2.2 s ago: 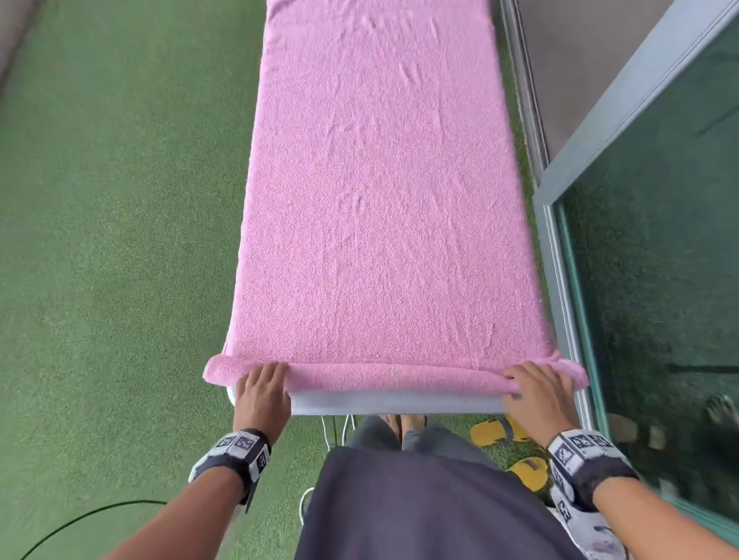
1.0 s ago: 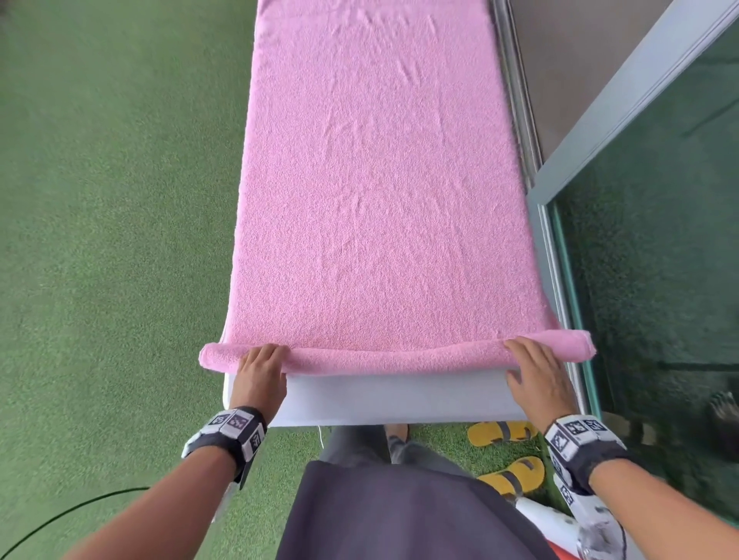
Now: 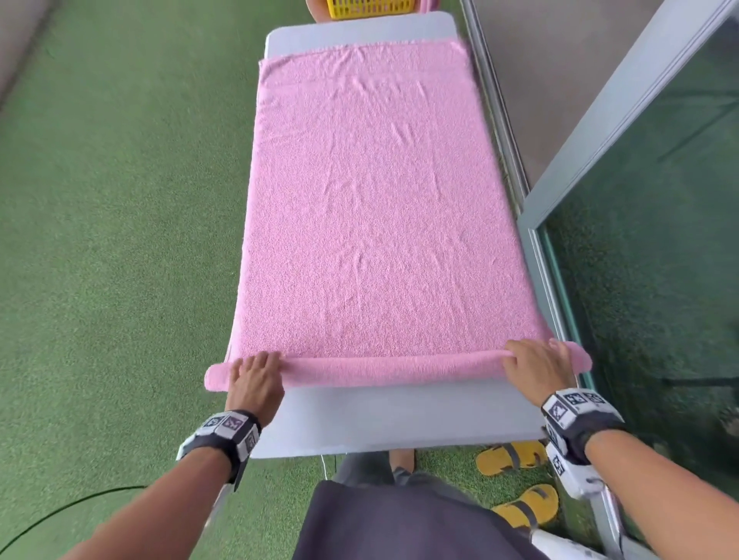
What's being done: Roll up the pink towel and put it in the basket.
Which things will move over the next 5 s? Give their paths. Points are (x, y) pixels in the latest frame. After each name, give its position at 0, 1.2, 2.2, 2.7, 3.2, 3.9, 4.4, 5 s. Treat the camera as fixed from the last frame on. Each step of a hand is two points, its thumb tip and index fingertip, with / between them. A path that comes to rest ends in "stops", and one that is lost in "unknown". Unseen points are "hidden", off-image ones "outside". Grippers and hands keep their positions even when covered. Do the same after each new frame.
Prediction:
pink terry towel: (383, 237) (384, 242) (385, 245) (387, 257) (389, 264) (384, 274) (392, 287) (390, 290)
left hand: (266, 372)/(280, 362) (295, 379)/(287, 354) (316, 385)/(308, 355) (308, 407)/(304, 369) (310, 399)/(311, 371) (290, 393)/(294, 372) (317, 383)/(307, 355) (316, 396)/(318, 354)
right hand: (508, 354)/(503, 359) (504, 368)/(502, 342) (499, 365)/(496, 336) (510, 378)/(501, 346) (509, 377)/(499, 347) (497, 378)/(486, 352) (505, 380)/(510, 341) (506, 382)/(500, 341)

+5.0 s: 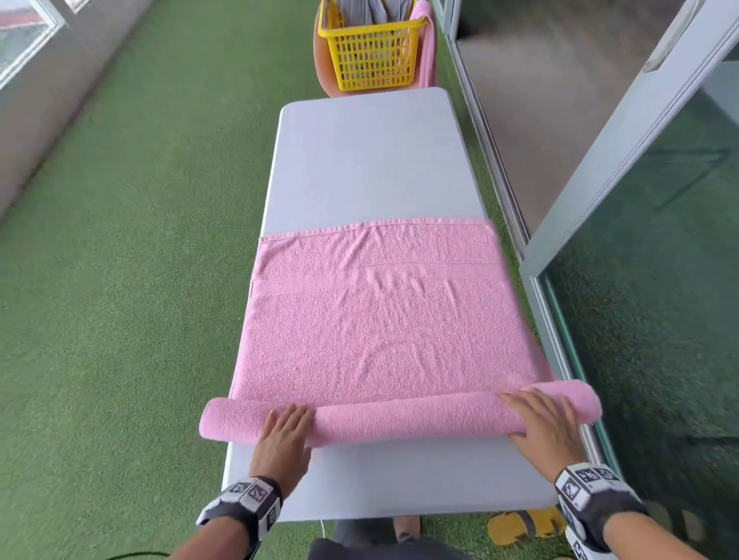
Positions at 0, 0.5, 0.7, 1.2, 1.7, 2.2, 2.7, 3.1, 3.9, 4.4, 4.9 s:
pink terry towel: (387, 344) (391, 375) (392, 369) (384, 379) (390, 391) (388, 397) (391, 398) (391, 413) (393, 411) (394, 398) (392, 404)
left hand: (311, 455)/(315, 409) (309, 474)/(310, 463) (301, 446)/(300, 407) (269, 496)/(277, 457) (294, 470)/(297, 434) (287, 454)/(291, 426) (284, 449)/(283, 415) (295, 466)/(296, 446) (308, 492)/(302, 440) (304, 453)/(302, 408) (308, 439)/(309, 396)
right hand: (505, 442)/(498, 397) (507, 457)/(502, 432) (505, 453)/(506, 408) (469, 464)/(459, 426) (512, 453)/(503, 412) (515, 450)/(503, 425) (506, 443)/(495, 418) (491, 473)/(484, 431) (477, 493)/(474, 431) (477, 445)/(469, 400) (472, 437)/(463, 390)

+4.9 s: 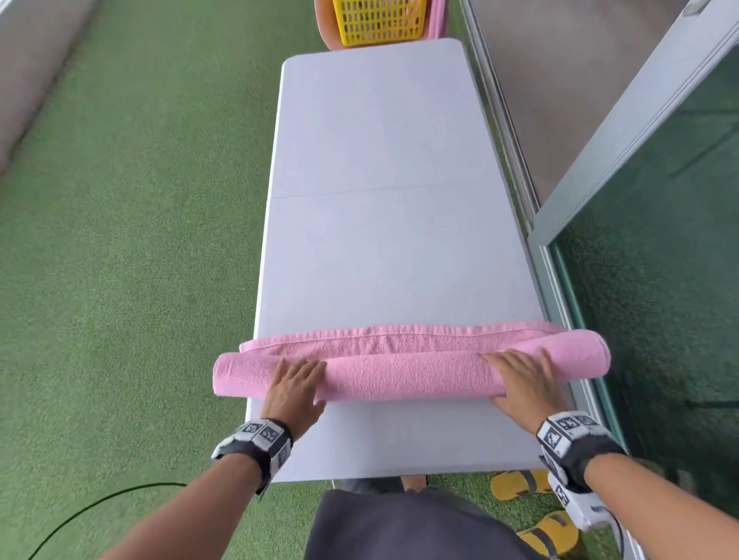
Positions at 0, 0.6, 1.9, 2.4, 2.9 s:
pink terry towel: (410, 369) (410, 346) (358, 358) (297, 346) (222, 315)
left hand: (327, 403)/(326, 363) (299, 359)/(301, 336) outside unknown
right hand: (490, 402)/(481, 356) (511, 366)/(510, 334) (351, 395)/(372, 342) (281, 379)/(300, 325) (173, 341)/(213, 295)

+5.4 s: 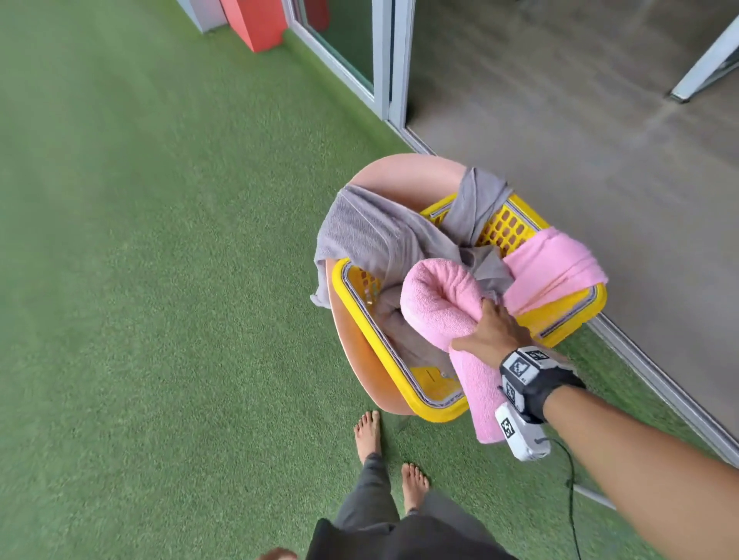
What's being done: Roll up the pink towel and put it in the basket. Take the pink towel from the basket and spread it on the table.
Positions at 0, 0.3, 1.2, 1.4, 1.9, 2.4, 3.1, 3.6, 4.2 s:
pink terry towel: hidden (418, 288) (451, 298) stops
pink terry towel: (550, 268) (550, 268) (531, 290) (533, 292) (557, 259) outside (673, 559) (646, 537) (598, 460)

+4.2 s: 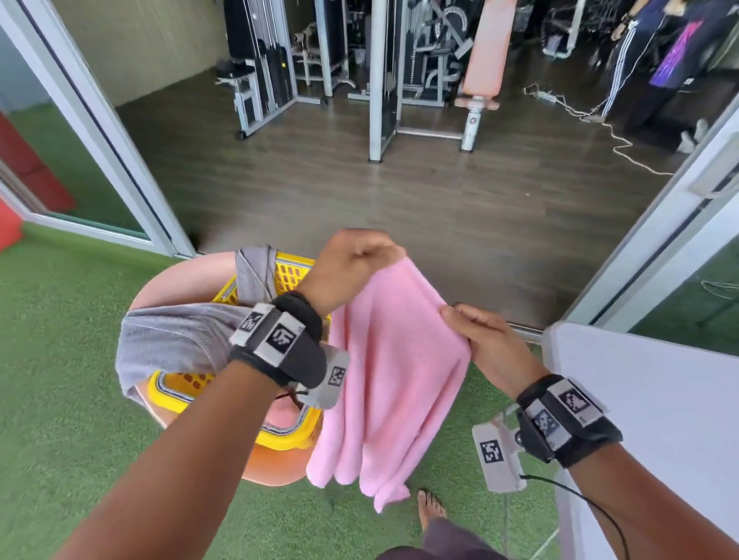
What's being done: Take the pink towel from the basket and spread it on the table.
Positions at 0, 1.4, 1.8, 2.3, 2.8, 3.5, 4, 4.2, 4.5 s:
pink terry towel: (390, 375) (373, 387) (380, 380) (389, 384) (366, 380) (360, 376) (364, 365) (356, 362) (362, 364)
left hand: (400, 252)/(387, 270) (366, 253)/(368, 284) (388, 271)/(399, 296) (384, 283)/(395, 302) (346, 259)/(347, 281) (344, 248)/(345, 282) (367, 276)/(372, 289) (333, 246)/(345, 267) (364, 258)/(374, 279)
right hand: (440, 306)/(441, 331) (392, 302)/(424, 331) (389, 267)/(397, 301) (384, 273)/(416, 301) (387, 303)/(418, 331) (377, 287)/(417, 307) (380, 251)/(418, 272) (372, 275)/(406, 292) (373, 257)/(388, 268)

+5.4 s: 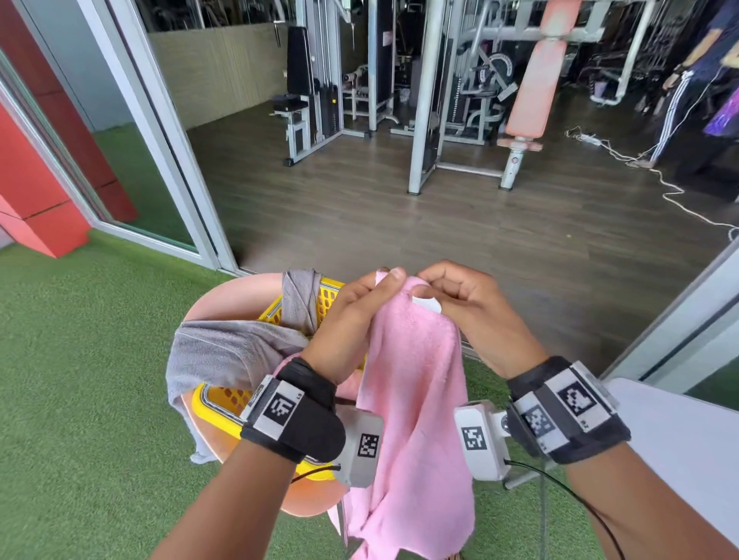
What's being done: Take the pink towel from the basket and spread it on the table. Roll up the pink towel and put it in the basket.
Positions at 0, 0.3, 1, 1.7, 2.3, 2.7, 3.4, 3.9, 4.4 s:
pink terry towel: (416, 416) (407, 407) (404, 393) (581, 465) outside (609, 476) (700, 556) outside outside
left hand: (401, 271)/(421, 287) (388, 251)/(399, 283) (406, 258)/(396, 289) (548, 338)/(533, 336) outside (515, 432)/(523, 473) outside outside outside
right hand: (413, 292)/(412, 294) (408, 281)/(404, 290) (438, 292)/(443, 313) (614, 382)/(640, 412) outside (689, 310)/(673, 312) outside outside outside

